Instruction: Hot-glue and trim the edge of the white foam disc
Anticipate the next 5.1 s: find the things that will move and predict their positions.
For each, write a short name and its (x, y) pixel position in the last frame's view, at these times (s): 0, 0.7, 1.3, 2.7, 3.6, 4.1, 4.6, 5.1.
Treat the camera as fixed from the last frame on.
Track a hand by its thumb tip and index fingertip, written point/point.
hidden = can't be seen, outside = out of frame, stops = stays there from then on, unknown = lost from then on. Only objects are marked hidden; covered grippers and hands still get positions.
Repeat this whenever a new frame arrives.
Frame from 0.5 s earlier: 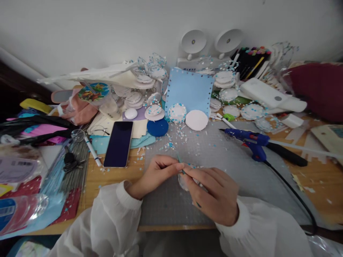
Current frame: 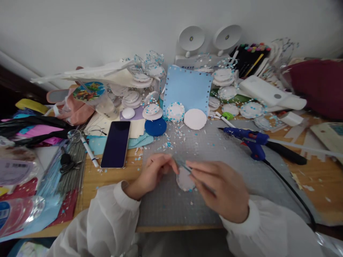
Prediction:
teal tweezers: (188, 169) (190, 155) (191, 156) (188, 159) (193, 154) (188, 156) (201, 146) (189, 155)
left hand: (169, 154)/(171, 173) (145, 138)/(144, 158) (146, 137)/(144, 157) (149, 138)/(145, 157) (152, 139)/(151, 156) (151, 139)/(148, 156) (158, 143)/(159, 155) (154, 140)/(153, 164)
right hand: (193, 173)/(188, 173) (187, 156)/(187, 155) (188, 157)/(189, 157) (186, 161)/(186, 161) (188, 156)/(190, 154) (186, 157)/(186, 157) (196, 147)/(199, 145) (184, 158)/(185, 157)

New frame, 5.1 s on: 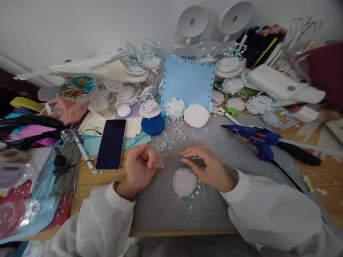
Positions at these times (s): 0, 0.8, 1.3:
teal tweezers: (189, 158) (194, 150) (208, 139)
left hand: (149, 143)/(148, 169) (150, 142)/(149, 168) (163, 156)/(167, 155)
right hand: (183, 160)/(184, 160) (189, 151)/(191, 150) (206, 138)/(209, 138)

